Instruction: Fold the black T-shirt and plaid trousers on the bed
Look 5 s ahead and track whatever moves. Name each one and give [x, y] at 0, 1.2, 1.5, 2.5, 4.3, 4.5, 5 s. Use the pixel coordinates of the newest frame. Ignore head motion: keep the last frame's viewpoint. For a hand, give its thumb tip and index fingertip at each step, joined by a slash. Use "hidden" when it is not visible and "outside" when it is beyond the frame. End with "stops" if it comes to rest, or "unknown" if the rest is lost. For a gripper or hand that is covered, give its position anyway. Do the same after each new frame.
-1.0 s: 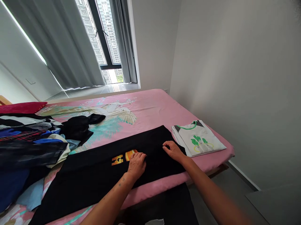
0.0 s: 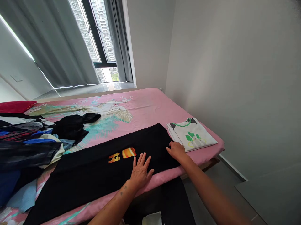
black T-shirt with orange print: [115, 164] [118, 168] [118, 168] [118, 168] [98, 170] [106, 169] [116, 165]
left hand: [151, 169]/[151, 156] [158, 168]/[159, 156] [139, 172]/[136, 159] [65, 194]/[66, 183] unknown
right hand: [168, 147]/[169, 146] [176, 155]/[175, 149] [152, 156]/[152, 149] [125, 158]/[125, 153] [66, 174]/[70, 166] [84, 168]/[76, 166] [92, 165]/[96, 161]

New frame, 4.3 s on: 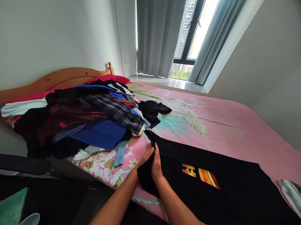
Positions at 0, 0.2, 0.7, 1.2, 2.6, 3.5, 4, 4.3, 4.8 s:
black T-shirt with orange print: [207, 181] [211, 184] [216, 186] [213, 183] [223, 186] [258, 194] [279, 198] [281, 201] [284, 205]
right hand: [158, 151]/[156, 143] [173, 157]/[161, 148] [177, 158]/[173, 153] [153, 148]/[157, 140] [167, 155]/[164, 149] unknown

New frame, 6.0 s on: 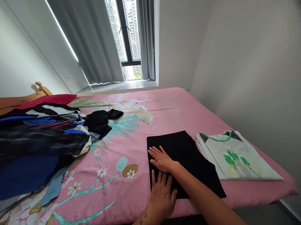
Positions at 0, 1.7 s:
black T-shirt with orange print: [182, 164] [131, 127]
left hand: [176, 191]/[174, 173] [111, 146]/[118, 142]
right hand: [150, 160]/[147, 151] [162, 128]/[160, 128]

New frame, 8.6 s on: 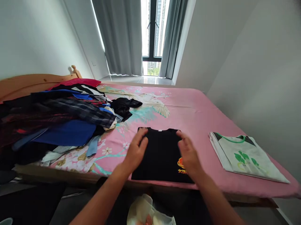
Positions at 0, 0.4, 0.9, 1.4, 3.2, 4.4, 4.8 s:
folded white shirts with green print: [245, 158] [245, 158] [245, 158] [245, 158] [245, 158] [231, 178] [216, 144]
left hand: [150, 142]/[151, 134] [153, 151]/[153, 144] [140, 127]/[140, 128] [142, 129]/[142, 126] [139, 151]/[135, 149] [231, 186]/[226, 175] unknown
right hand: [174, 145]/[174, 136] [176, 144]/[175, 139] [179, 130]/[178, 130] [179, 129]/[179, 127] [237, 167]/[236, 167] [277, 202]/[268, 194] [248, 148]/[249, 141]

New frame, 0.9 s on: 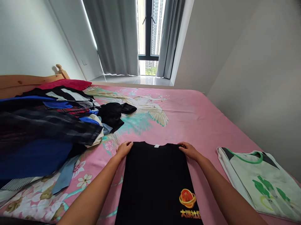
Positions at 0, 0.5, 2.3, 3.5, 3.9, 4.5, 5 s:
folded white shirts with green print: [263, 184] [263, 184] [263, 184] [252, 217] [230, 170] [158, 173] [159, 180]
left hand: [131, 143]/[131, 143] [133, 146]/[134, 142] [126, 188]/[121, 181] outside unknown
right hand: [180, 147]/[179, 145] [181, 146]/[180, 142] [266, 212]/[264, 211] outside outside [182, 208]/[185, 196] [188, 220]/[188, 212]

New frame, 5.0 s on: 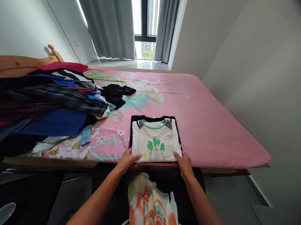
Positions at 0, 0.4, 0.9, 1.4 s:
black T-shirt with orange print: [153, 119] [153, 119] [154, 117] [210, 100]
folded white shirts with green print: [155, 142] [155, 142] [154, 141] [210, 127]
left hand: [142, 156]/[139, 151] [135, 144]/[132, 143] [142, 137]/[141, 134] [200, 122]/[192, 114]
right hand: [173, 153]/[174, 151] [175, 143]/[178, 141] [172, 134]/[170, 128] [241, 120]/[235, 109]

